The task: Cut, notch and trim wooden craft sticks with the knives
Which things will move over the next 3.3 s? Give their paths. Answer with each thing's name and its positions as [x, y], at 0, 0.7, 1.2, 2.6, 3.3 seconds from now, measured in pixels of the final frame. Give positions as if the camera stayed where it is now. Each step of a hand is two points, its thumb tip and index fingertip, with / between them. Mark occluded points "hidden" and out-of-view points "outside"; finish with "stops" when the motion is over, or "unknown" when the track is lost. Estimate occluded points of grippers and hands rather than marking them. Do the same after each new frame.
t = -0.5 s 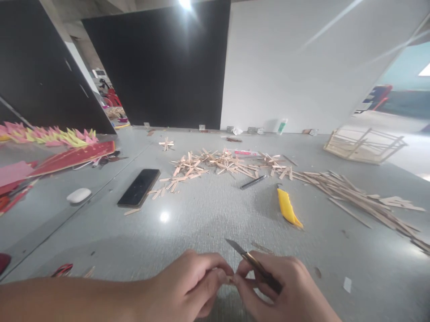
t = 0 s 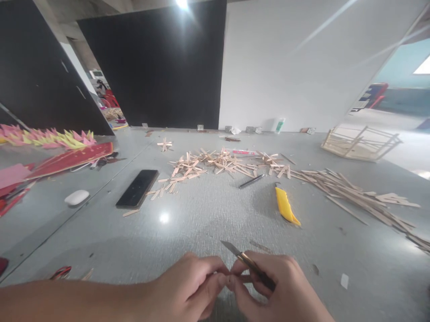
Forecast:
craft knife with gold handle: [247, 262] [258, 246] [259, 248] [255, 252] [247, 254]
flat wooden craft stick: [230, 279] [228, 266] [220, 278] [231, 279] [224, 274]
left hand: [232, 275]/[226, 306] [220, 252]/[221, 273] [224, 269]/[229, 261] [223, 276]/[226, 283] [210, 269]/[218, 276]
right hand: [235, 283]/[233, 289] [240, 264]/[245, 278] [238, 267]/[248, 287] [239, 268]/[265, 287] [232, 269]/[247, 289]

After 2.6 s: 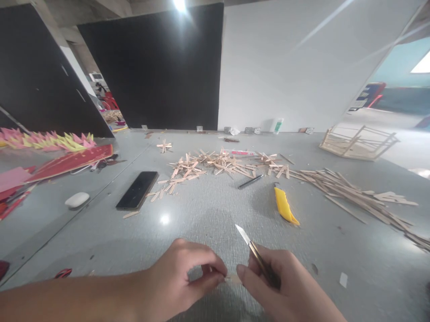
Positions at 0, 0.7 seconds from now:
left hand: [223, 276]/[226, 283] [210, 269]/[218, 276]
right hand: [239, 268]/[265, 287] [232, 270]/[247, 289]

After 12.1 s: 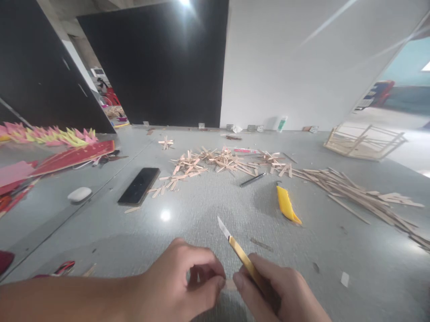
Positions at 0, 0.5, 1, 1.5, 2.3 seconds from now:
craft knife with gold handle: hidden hidden [234, 250] [231, 251] [242, 230]
flat wooden craft stick: [229, 285] [228, 284] [228, 281] [224, 285] [225, 251]
left hand: [218, 282]/[219, 298] [216, 280]/[220, 294] [218, 276]/[218, 291] [205, 280]/[205, 298] [215, 243]/[215, 251]

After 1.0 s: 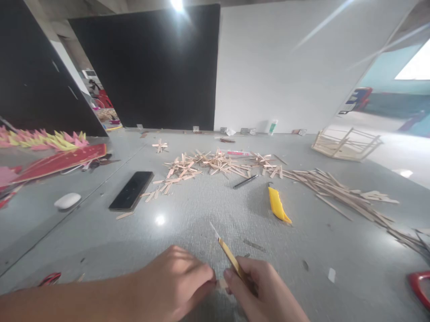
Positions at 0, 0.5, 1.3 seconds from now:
craft knife with gold handle: [228, 252] [225, 253] [235, 232]
flat wooden craft stick: [222, 284] [218, 288] [219, 254]
left hand: [211, 279]/[211, 294] [199, 284]/[199, 303] [209, 246]/[209, 254]
right hand: [225, 272]/[237, 294] [223, 279]/[236, 295] [230, 246]/[239, 265]

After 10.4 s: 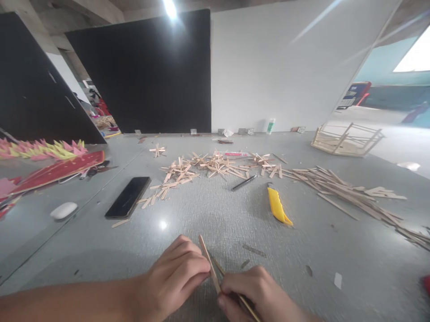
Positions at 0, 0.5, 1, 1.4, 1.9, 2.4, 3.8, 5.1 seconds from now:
craft knife with gold handle: [234, 289] [234, 291] [233, 291] [235, 292] [234, 293] [234, 293] [230, 277] [233, 275]
left hand: [199, 268]/[211, 275] [198, 268]/[208, 268] [198, 274]/[210, 273] [203, 266]/[210, 268] [200, 272]/[211, 276] [198, 274]/[211, 274] [197, 282]/[210, 270] [201, 271]/[205, 268]
right hand: [224, 302]/[238, 317] [224, 302]/[238, 316] [225, 303]/[237, 314] [225, 301]/[235, 318] [224, 303]/[234, 317] [226, 302]/[234, 317] [226, 293]/[233, 306] [224, 284]/[234, 296]

